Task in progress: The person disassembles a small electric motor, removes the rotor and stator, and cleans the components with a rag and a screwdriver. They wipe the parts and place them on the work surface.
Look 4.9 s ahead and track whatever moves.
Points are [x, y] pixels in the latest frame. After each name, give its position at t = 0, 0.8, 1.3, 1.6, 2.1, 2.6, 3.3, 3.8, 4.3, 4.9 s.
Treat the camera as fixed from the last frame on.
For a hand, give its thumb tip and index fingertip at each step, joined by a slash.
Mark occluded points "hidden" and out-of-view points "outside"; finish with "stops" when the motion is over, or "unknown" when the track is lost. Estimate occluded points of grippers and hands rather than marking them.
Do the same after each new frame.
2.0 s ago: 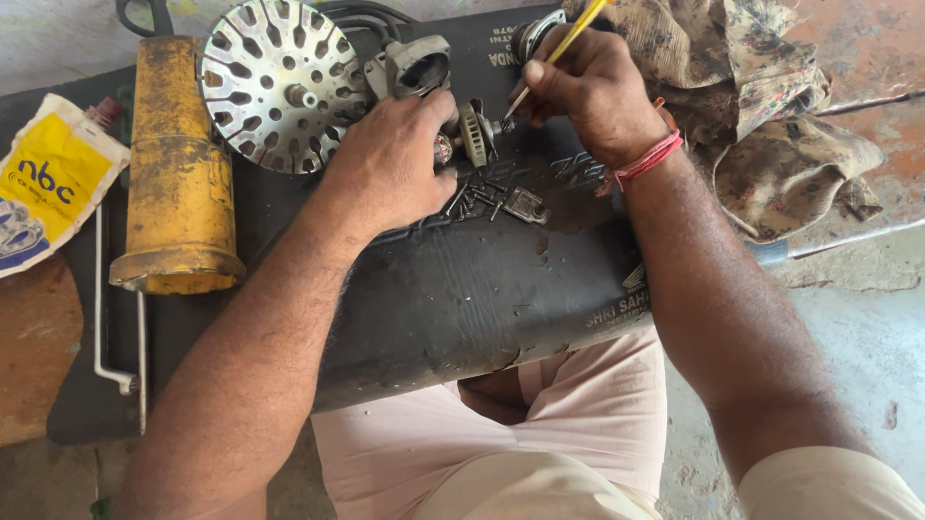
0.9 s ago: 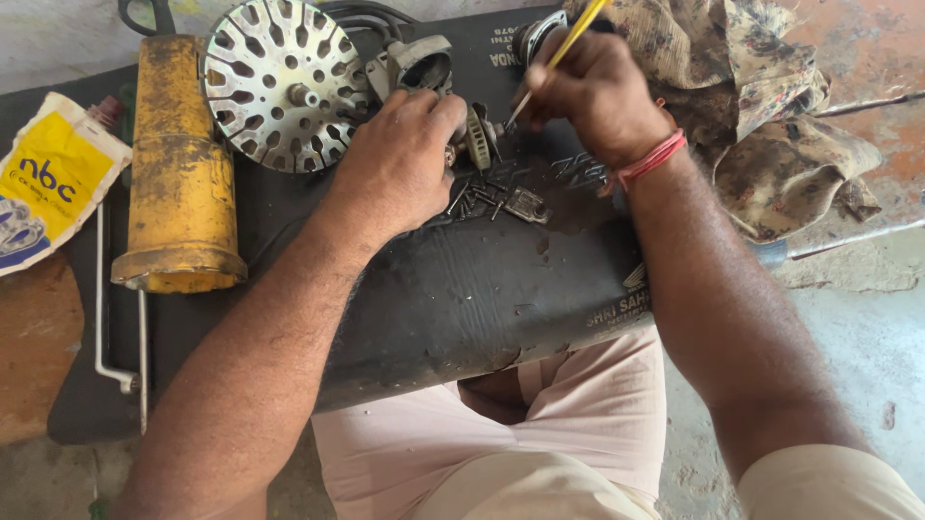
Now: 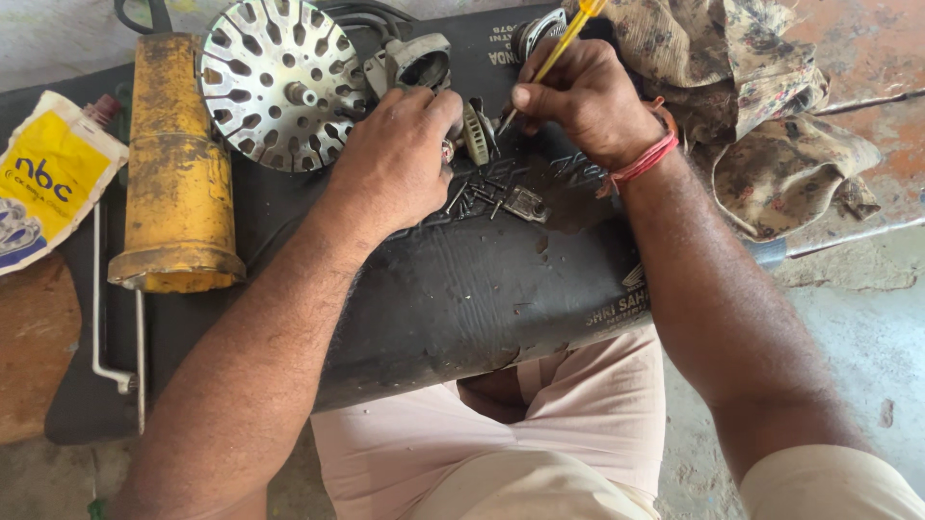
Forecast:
yellow screwdriver: [558, 51] [567, 41] [564, 42] [558, 51] [566, 40] [566, 43] [560, 46] [565, 41] [562, 46] [577, 37]
right hand: [515, 92]/[526, 88] [536, 60]/[537, 66] [529, 69]/[535, 74] [516, 87]/[524, 90] [534, 58]/[533, 64] [536, 63]/[536, 69] [526, 69]/[528, 79] [536, 58]/[535, 65] [530, 63]/[533, 73] [551, 39]/[549, 50]

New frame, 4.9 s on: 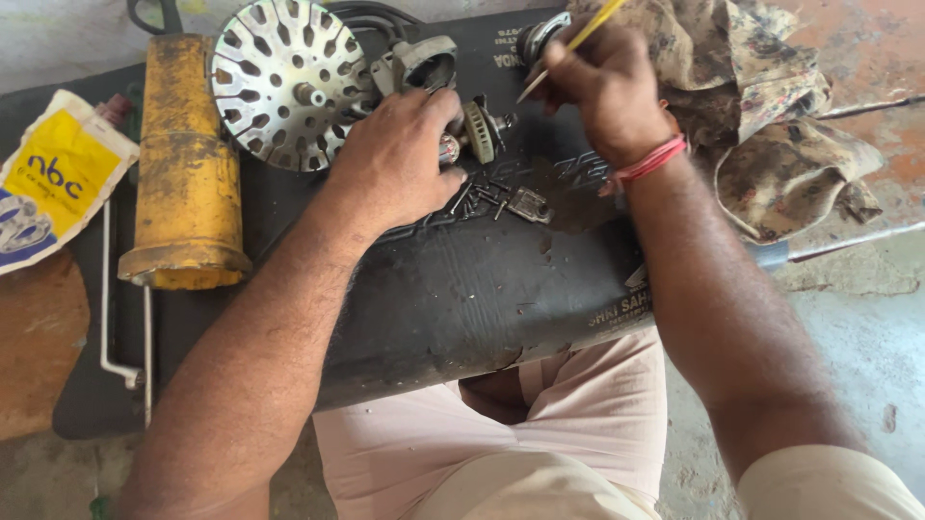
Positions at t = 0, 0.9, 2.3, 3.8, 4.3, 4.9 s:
yellow screwdriver: [577, 40] [924, 66] [908, 106] stops
motor rotor with plastic fan: [452, 142] [451, 144] [450, 140] [452, 146] [475, 126] [473, 136]
dirty beige floral rag: [740, 98] [740, 98] [801, 102] [690, 112] [700, 114] [698, 116]
left hand: [457, 177]/[448, 118] [459, 175]/[444, 116] [459, 179]/[442, 107] [456, 164]/[458, 123] [473, 124]/[480, 111] [472, 159]/[472, 133]
right hand: [551, 43]/[550, 54] [893, 112]/[888, 88] outside [527, 151]/[531, 144] [550, 115]/[561, 121] [540, 116]/[548, 126]

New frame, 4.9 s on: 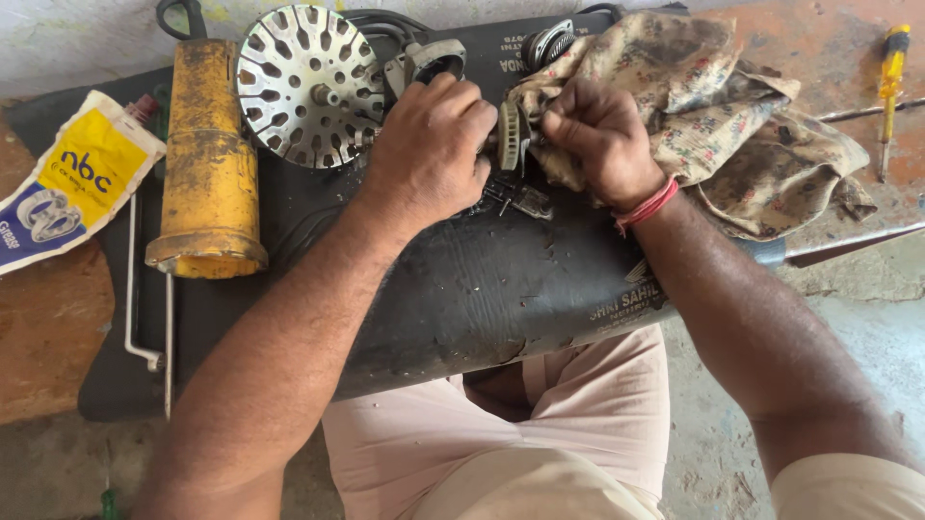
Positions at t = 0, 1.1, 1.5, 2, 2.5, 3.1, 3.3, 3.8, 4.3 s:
motor rotor with plastic fan: [480, 136] [473, 146] [477, 144] [476, 140] [468, 136] [478, 163] [481, 158] [483, 144] [466, 151]
left hand: [479, 158]/[478, 133] [481, 169]/[480, 138] [486, 164]/[483, 137] [483, 159]/[480, 123] [482, 152]/[465, 137] [483, 176]/[466, 157] [492, 177]/[480, 157] [490, 143]/[490, 128] [476, 159]/[473, 133]
right hand: [544, 117]/[552, 126] [533, 153]/[540, 147] [531, 144]/[538, 135] [531, 151]/[542, 125] [567, 140]/[548, 125] [535, 162]/[541, 154] [539, 147]/[547, 144] [596, 72]/[594, 83] [533, 160]/[527, 147]

